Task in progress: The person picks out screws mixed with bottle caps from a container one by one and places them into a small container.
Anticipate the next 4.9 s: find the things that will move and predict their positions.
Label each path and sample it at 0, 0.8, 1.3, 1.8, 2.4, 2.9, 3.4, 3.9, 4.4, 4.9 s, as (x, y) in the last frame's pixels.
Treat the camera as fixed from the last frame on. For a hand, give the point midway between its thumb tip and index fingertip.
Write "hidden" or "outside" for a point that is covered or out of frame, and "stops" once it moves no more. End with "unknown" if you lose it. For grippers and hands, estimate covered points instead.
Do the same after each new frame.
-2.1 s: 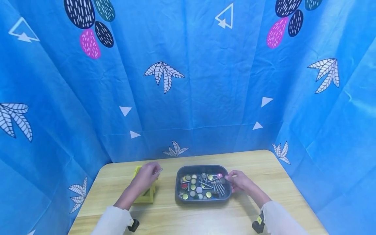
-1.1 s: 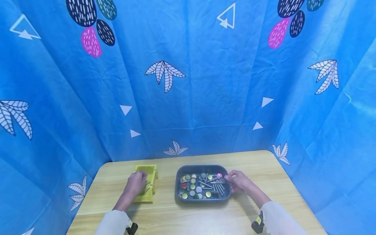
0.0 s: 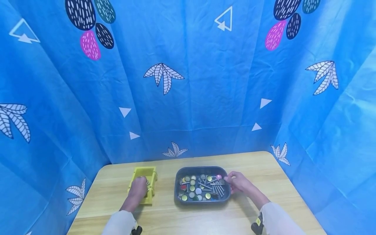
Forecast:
left hand: (141, 186) (141, 178) (144, 168) (164, 164) (183, 171) (186, 179) (186, 184) (190, 185) (191, 184) (188, 183)

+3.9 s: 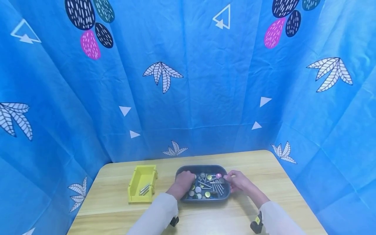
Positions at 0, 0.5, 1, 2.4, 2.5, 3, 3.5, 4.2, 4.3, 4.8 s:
long silver screw: hidden hidden hidden (166, 171) (162, 171) (151, 173) (145, 178) (147, 186) (148, 186) hidden
left hand: (190, 183) (191, 183) (188, 181) (164, 171) (160, 171) (148, 174) (140, 180) (143, 188) stops

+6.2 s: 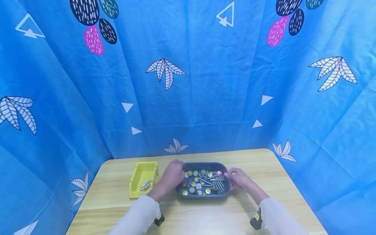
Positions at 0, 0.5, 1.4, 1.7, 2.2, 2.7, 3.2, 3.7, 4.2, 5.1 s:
long silver screw: (190, 183) hidden hidden hidden (194, 175) (190, 175) (177, 173) (161, 173) (150, 174) (148, 179)
left hand: (181, 170) (189, 180) (192, 182) (191, 182) (190, 178) (186, 176) (174, 175) (158, 174) (142, 177) (144, 183)

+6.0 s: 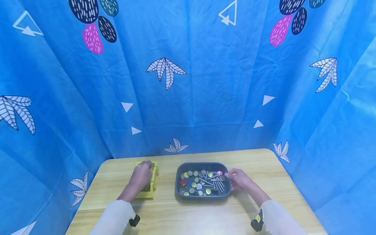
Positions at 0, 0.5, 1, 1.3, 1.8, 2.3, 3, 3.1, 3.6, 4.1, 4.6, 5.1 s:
long silver screw: (206, 181) (206, 181) (206, 181) (206, 181) (206, 181) hidden hidden hidden (211, 179) (202, 175) (190, 172) (175, 172)
left hand: (148, 169) (164, 165) (186, 173) (195, 177) (204, 183) (205, 184) (207, 185) (208, 185) (205, 183) (195, 177) (183, 172) (168, 172)

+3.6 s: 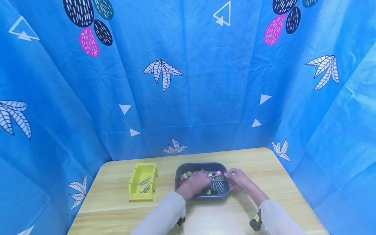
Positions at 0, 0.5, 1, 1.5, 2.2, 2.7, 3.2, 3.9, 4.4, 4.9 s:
long silver screw: (210, 179) (201, 175) (188, 173) (174, 173) (153, 172) (147, 175) (147, 180) (145, 182) stops
left hand: (204, 183) (195, 177) (182, 172) (168, 173) (150, 171) (142, 175) (141, 185) (142, 180) (150, 167) (168, 162)

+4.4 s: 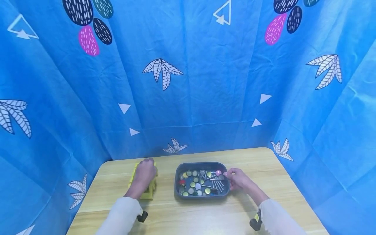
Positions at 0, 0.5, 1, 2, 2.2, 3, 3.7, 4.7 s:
long silver screw: (206, 176) (206, 176) (206, 176) (206, 176) (206, 176) (202, 173) (194, 172) (177, 165)
left hand: (149, 167) (168, 162) (186, 163) (198, 177) (198, 177) (195, 176) (193, 172) (177, 165)

